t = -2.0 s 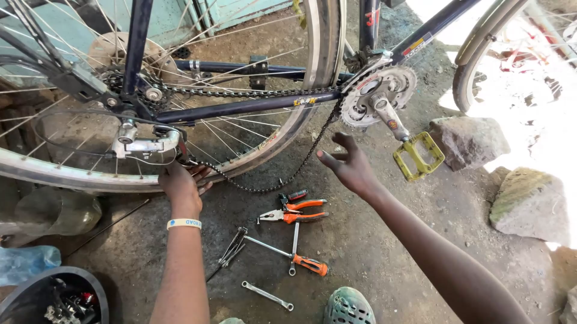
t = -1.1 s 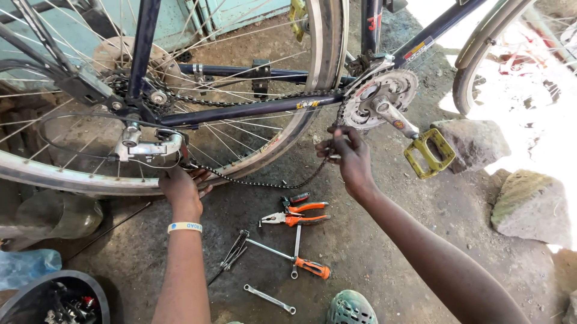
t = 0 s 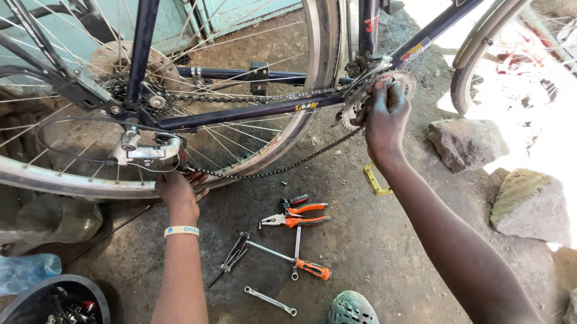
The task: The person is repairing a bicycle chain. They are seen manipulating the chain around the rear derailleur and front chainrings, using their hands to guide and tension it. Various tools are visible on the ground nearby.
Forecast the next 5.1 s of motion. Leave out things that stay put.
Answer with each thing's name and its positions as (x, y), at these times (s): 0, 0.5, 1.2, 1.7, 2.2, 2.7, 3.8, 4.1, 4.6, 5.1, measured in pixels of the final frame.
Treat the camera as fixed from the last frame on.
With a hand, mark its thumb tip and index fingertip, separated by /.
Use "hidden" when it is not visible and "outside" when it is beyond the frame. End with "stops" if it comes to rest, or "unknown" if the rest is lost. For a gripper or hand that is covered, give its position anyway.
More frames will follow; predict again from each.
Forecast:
bicycle chain: (288, 168) (295, 176) (301, 164) (322, 160) (328, 173) (327, 170) (323, 176) (308, 178) (306, 178) (320, 174)
left hand: (163, 165)/(166, 168) (164, 165)/(166, 168) (171, 163)/(176, 167) (220, 163)/(229, 163) (231, 157)/(237, 162) (234, 151)/(241, 158) (234, 154)/(239, 162) (222, 155)/(232, 163) (214, 169)/(211, 159) (231, 140)/(233, 151)
right hand: (380, 82)/(369, 92) (360, 116)/(363, 126) (402, 145)/(410, 149) (437, 147)/(443, 143) (425, 168)/(449, 170) (412, 174)/(421, 175) (400, 190)/(406, 190) (392, 194)/(399, 187) (396, 193)/(400, 191) (400, 194)/(410, 172)

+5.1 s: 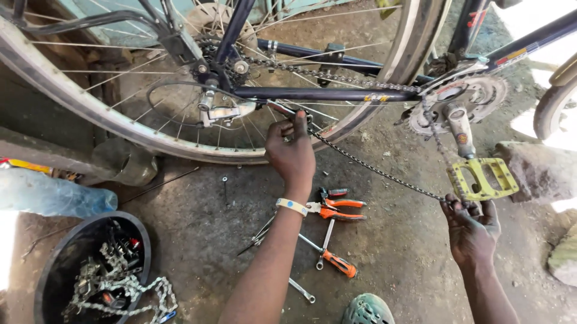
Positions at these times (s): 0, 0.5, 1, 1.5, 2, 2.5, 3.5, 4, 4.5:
bicycle chain: (374, 169) (389, 160) (382, 170) (370, 174) (330, 193) (334, 182) (335, 171) (337, 173) (327, 175)
silver rear derailleur: (233, 111) (237, 109) (237, 108) (233, 108) (229, 110) (226, 111) (225, 114) (222, 114) (221, 118)
yellow pedal on silver crank: (482, 179) (482, 179) (482, 179) (477, 185) outside outside outside (430, 133) (395, 145)
left hand: (302, 115)/(299, 126) (305, 113)/(302, 123) (304, 115)/(298, 126) (300, 118)/(289, 127) (275, 131)/(260, 133) (261, 134)/(246, 134) (261, 134)/(244, 135) (259, 135)/(240, 139) (257, 139)/(239, 137)
right hand: (461, 209)/(478, 187) (492, 192)/(537, 204) (482, 209)/(496, 189) (454, 207)/(453, 186) (385, 203)/(385, 197) (387, 202)/(381, 174) outside (391, 139)/(394, 107) (375, 160)/(396, 133)

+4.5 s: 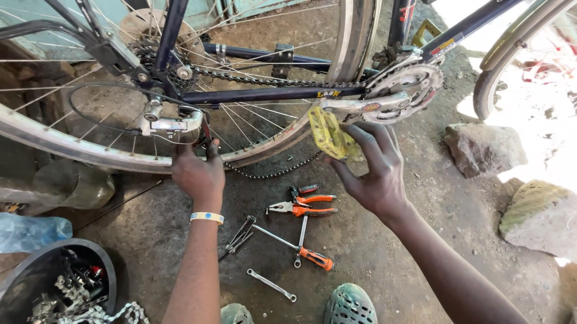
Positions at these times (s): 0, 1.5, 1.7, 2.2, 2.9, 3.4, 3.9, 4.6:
bicycle chain: (284, 171) (279, 168) (280, 162) (279, 162) (281, 157) (287, 158) (287, 156) (278, 169)
yellow pedal on silver crank: (330, 133) (338, 138) (339, 153) (341, 166) (334, 161) (339, 164) stops
left hand: (216, 144)/(197, 144) (192, 145)/(173, 137) (182, 143)/(157, 136) (180, 138)/(154, 136) (192, 148)/(174, 146) (196, 149)/(180, 146) stops
right hand: (328, 152)/(343, 125) (332, 151)/(330, 152) (332, 160)/(332, 159) (329, 172)/(335, 169) (314, 155)/(343, 127) (328, 135)/(341, 122) (318, 131)/(331, 119) (317, 139)/(319, 123)

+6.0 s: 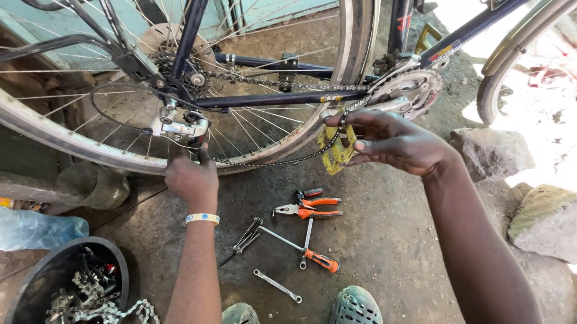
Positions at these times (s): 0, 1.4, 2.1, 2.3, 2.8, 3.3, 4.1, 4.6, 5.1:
bicycle chain: (288, 161) (287, 195) (299, 159) (309, 179) (309, 150) (315, 146) (318, 162) (321, 166) (315, 165)
left hand: (204, 154)/(190, 151) (202, 154)/(186, 149) (217, 151)/(204, 152) (230, 147)/(219, 149) (232, 146)/(221, 148) (234, 149)/(223, 149) (237, 145)/(225, 147) stops
right hand: (356, 146)/(335, 126) (334, 197)/(346, 170) (400, 133)/(404, 124) (383, 129)/(391, 127) (420, 82)/(410, 85) (408, 80)/(420, 81) (382, 92)/(393, 97) (400, 82)/(409, 83) (378, 95)/(384, 100)

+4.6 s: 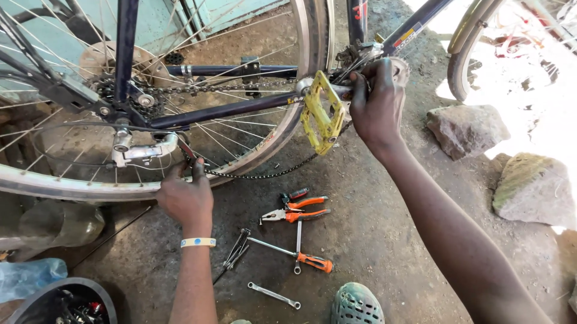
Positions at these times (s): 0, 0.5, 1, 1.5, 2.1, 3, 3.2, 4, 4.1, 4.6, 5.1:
bicycle chain: (288, 170) (284, 169) (285, 163) (285, 169) (281, 180) (294, 139) (307, 149) (311, 141) (313, 142) (316, 138) (321, 142)
left hand: (201, 161)/(188, 164) (202, 160)/(191, 163) (201, 161)/(189, 165) (191, 167)/(177, 170) (193, 166)/(183, 167) (204, 155)/(194, 161) (207, 156)/(197, 161) (212, 152)/(202, 157) (213, 151)/(202, 157) (209, 152)/(200, 157) (214, 154)/(206, 157)
right hand: (357, 71)/(366, 72) (338, 88)/(344, 92) (354, 72)/(360, 83) (364, 74)/(367, 81) (337, 97)/(340, 96) (386, 110)/(395, 109) (405, 107)/(409, 110) (411, 91)/(419, 86) (408, 91)/(415, 87) (416, 77)/(422, 73) (415, 70)/(425, 63)

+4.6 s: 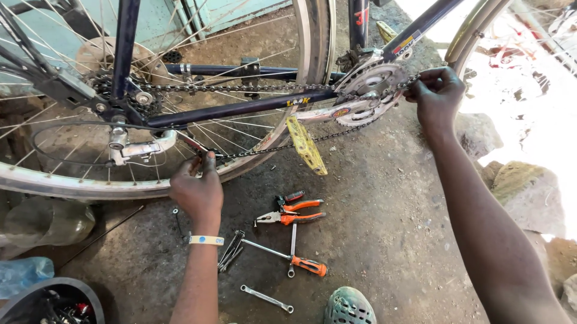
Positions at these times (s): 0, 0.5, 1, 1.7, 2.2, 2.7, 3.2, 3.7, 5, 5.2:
bicycle chain: (316, 140) (321, 145) (321, 138) (321, 145) (315, 138) (306, 139) (271, 146) (259, 150) (261, 145) (256, 149)
yellow pedal on silver crank: (307, 145) (307, 145) (307, 145) (307, 145) (307, 145) (307, 145) (309, 141) (315, 121) (287, 144) (284, 147)
left hand: (209, 153)/(199, 157) (213, 154)/(205, 157) (216, 160)/(205, 161) (226, 157)/(215, 157) (212, 164)/(191, 163) (230, 159)/(199, 152) (317, 138)/(323, 126) (321, 112)/(332, 106) (327, 129)/(329, 77) (328, 135)/(330, 88)
right hand: (417, 82)/(423, 77) (416, 74)/(427, 67) (417, 63)/(422, 57) (399, 67)/(408, 52) (407, 67)/(404, 59) (405, 69)/(406, 60) (400, 66)/(401, 55) (409, 69)/(412, 61) (357, 81)/(349, 82) (359, 81)/(355, 81)

